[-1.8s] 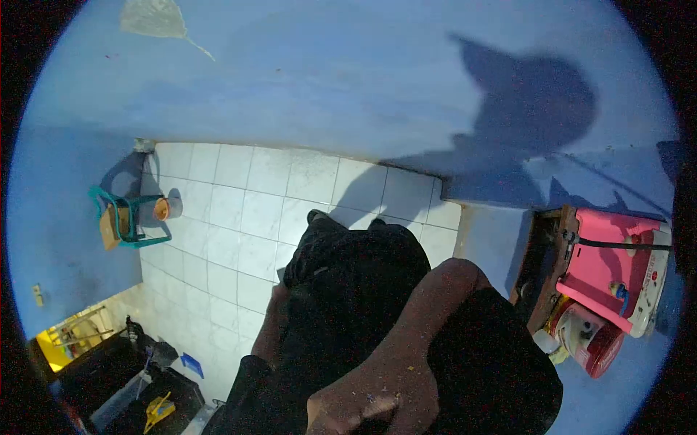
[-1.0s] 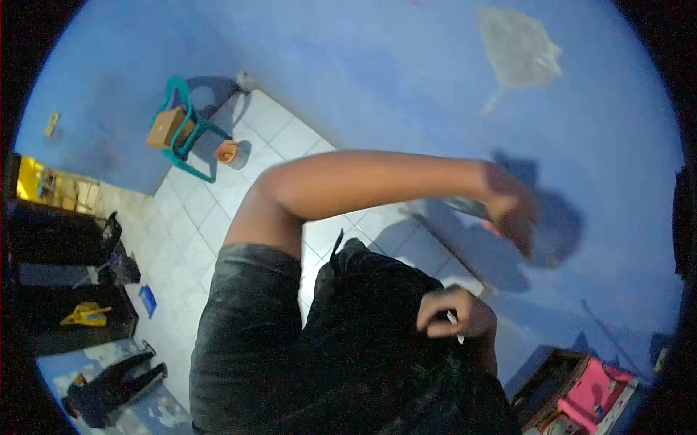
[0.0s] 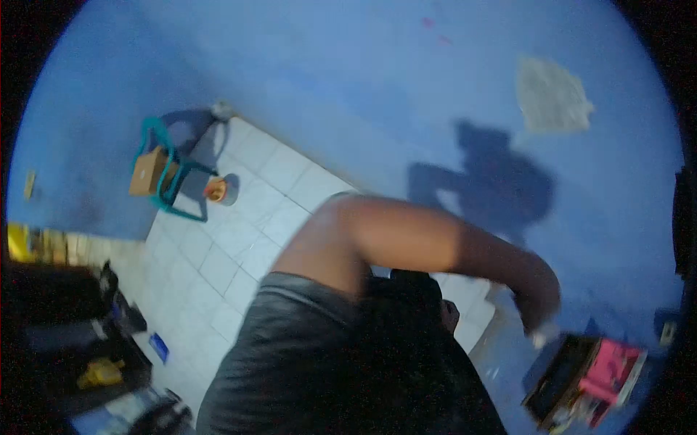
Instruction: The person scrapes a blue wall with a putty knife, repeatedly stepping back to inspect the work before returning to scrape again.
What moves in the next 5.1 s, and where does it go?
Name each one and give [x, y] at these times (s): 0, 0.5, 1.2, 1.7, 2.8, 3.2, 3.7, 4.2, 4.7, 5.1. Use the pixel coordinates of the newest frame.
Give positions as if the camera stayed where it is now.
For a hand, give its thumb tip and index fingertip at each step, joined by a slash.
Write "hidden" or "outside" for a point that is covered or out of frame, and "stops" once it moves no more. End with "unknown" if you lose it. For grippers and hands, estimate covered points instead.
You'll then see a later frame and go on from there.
putty knife with black handle: [537, 332] [310, 251] [340, 241] [427, 219] [524, 169] [527, 156] [529, 152] stops
left hand: [523, 331]/[529, 311] [320, 250]/[320, 257] [351, 241]/[347, 248] [429, 203]/[429, 226] [514, 145]/[525, 166] [515, 131]/[524, 157] [517, 122]/[531, 141] [511, 122]/[528, 143] [514, 124]/[530, 141] [510, 115]/[526, 133]
right hand: [439, 302]/[445, 299] [459, 372]/[439, 351] [455, 381]/[443, 378] [495, 368]/[483, 360] [518, 208]/[516, 184] [525, 192]/[527, 174] [534, 186]/[528, 174] [533, 185]/[526, 169] [533, 188]/[528, 168] [537, 185]/[530, 165]

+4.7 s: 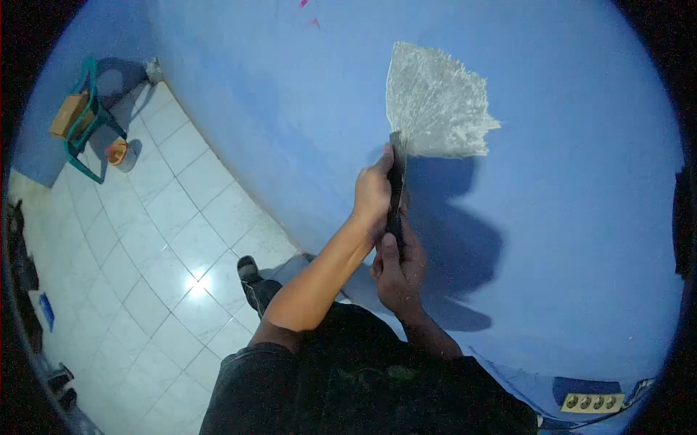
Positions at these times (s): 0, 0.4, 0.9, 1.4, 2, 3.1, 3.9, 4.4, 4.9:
putty knife with black handle: [396, 188] [402, 186] [406, 192] [402, 187] [399, 178] [400, 179] [393, 179] [393, 173] [397, 172]
left hand: [391, 150]/[408, 176] [389, 139]/[407, 165] [395, 140]/[406, 174] [387, 137]/[406, 166] [388, 134]/[403, 164] stops
right hand: [390, 235]/[394, 209] [396, 233]/[398, 205] [397, 238]/[400, 208] [397, 232]/[397, 207] [389, 224]/[393, 198] [391, 223]/[391, 199] [382, 227]/[383, 201] [377, 220]/[380, 197] [381, 220]/[383, 197]

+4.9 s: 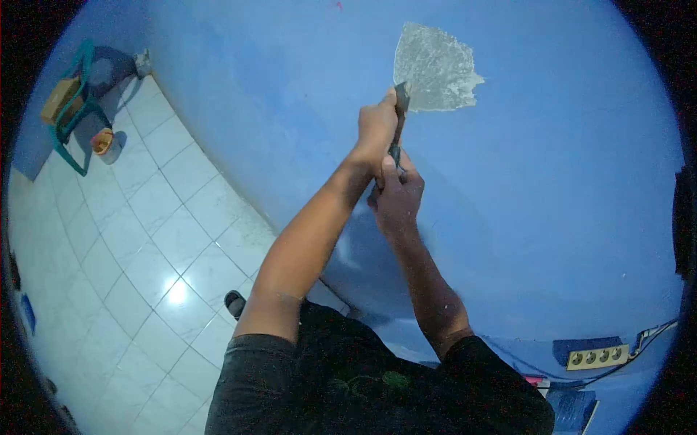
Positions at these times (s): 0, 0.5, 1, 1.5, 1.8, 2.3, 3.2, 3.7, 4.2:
putty knife with black handle: [400, 124] [397, 119] [384, 144] [375, 208] [449, 127] [422, 79] [409, 70] [419, 76] [423, 74]
left hand: [394, 94]/[400, 122] [391, 84]/[397, 113] [368, 119]/[378, 145] [375, 177]/[368, 200] [465, 91]/[455, 113] [447, 61]/[428, 75] [428, 63]/[413, 73] [433, 65]/[422, 81] [440, 60]/[429, 77]
right hand: [390, 160]/[388, 146] [393, 153]/[388, 143] [383, 187]/[380, 173] [362, 243]/[351, 236] [426, 159]/[424, 150] [459, 77]/[448, 83] [453, 73]/[439, 74] [461, 71]/[444, 74] [463, 70]/[446, 71]

